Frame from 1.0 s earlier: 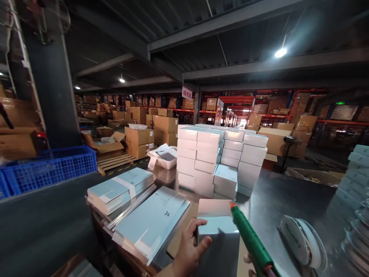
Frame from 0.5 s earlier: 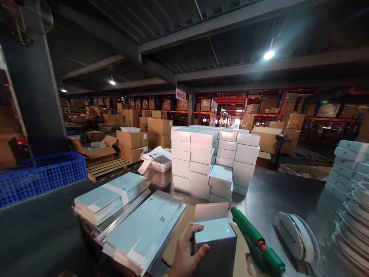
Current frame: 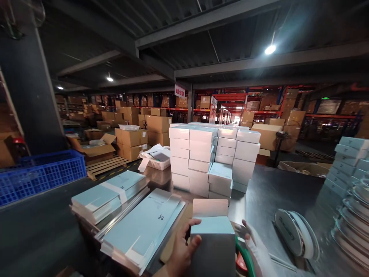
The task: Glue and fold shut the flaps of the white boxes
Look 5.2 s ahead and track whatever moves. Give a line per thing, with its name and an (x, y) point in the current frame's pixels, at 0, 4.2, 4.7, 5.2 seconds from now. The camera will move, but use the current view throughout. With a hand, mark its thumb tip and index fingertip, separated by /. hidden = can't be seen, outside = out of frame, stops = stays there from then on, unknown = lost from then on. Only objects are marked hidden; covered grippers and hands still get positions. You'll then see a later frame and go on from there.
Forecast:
green hot glue gun: (244, 260) hidden (264, 234) (264, 275)
white and pale blue box: (212, 240) (227, 169) stops
white and pale blue box: hidden (219, 233) (218, 230) (230, 239)
left hand: (198, 237)/(199, 225) (215, 228)/(209, 214) (211, 226)/(205, 213) (216, 234)/(214, 221)

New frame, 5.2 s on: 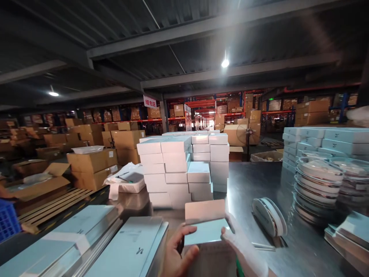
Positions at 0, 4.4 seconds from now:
white and pale blue box: (209, 245) (200, 250)
left hand: (194, 246)/(193, 231) (190, 254)/(189, 244)
right hand: (228, 223)/(219, 211) (210, 234)/(208, 224)

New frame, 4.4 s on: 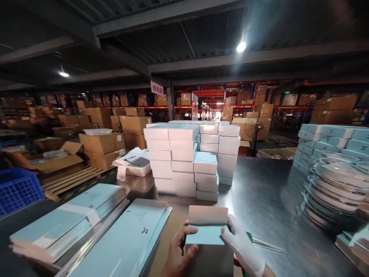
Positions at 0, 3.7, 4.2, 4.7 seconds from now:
white and pale blue box: (209, 246) (207, 155) stops
white and pale blue box: hidden (207, 240) (214, 245) (213, 242)
left hand: (196, 245)/(195, 234) (194, 231)/(190, 214) (212, 251)/(203, 226) (198, 239)/(194, 220)

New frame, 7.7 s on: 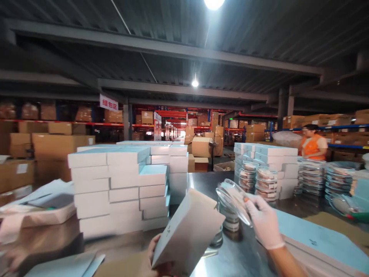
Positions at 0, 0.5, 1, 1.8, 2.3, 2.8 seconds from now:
white and pale blue box: (187, 235) (164, 255) outside outside (132, 275) (125, 276)
clear oval plastic case: (236, 202) (192, 224) (186, 220) stops
right hand: (244, 200)/(241, 203) (172, 246)/(174, 226) (151, 255)/(156, 242) unknown

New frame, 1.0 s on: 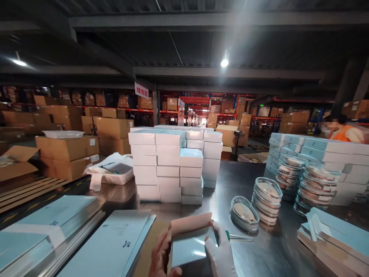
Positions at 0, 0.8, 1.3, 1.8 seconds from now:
green hot glue gun: (227, 240) hidden hidden (218, 243)
white and pale blue box: (193, 249) (185, 243) (194, 244) (187, 242)
left hand: (177, 267)/(177, 238) (173, 239)/(172, 230) (191, 249)/(187, 233) (173, 237)/(173, 227)

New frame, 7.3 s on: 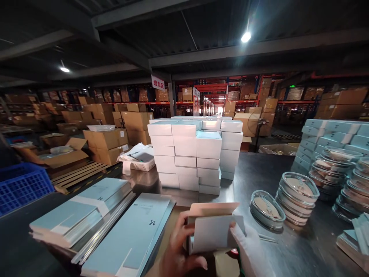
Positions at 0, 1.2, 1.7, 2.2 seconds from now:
green hot glue gun: (238, 256) hidden (258, 222) (246, 260)
white and pale blue box: (214, 237) (214, 232) (208, 231) (214, 234)
left hand: (204, 274)/(197, 227) (208, 232)/(202, 214) (197, 223)/(192, 210) (200, 227)/(199, 215)

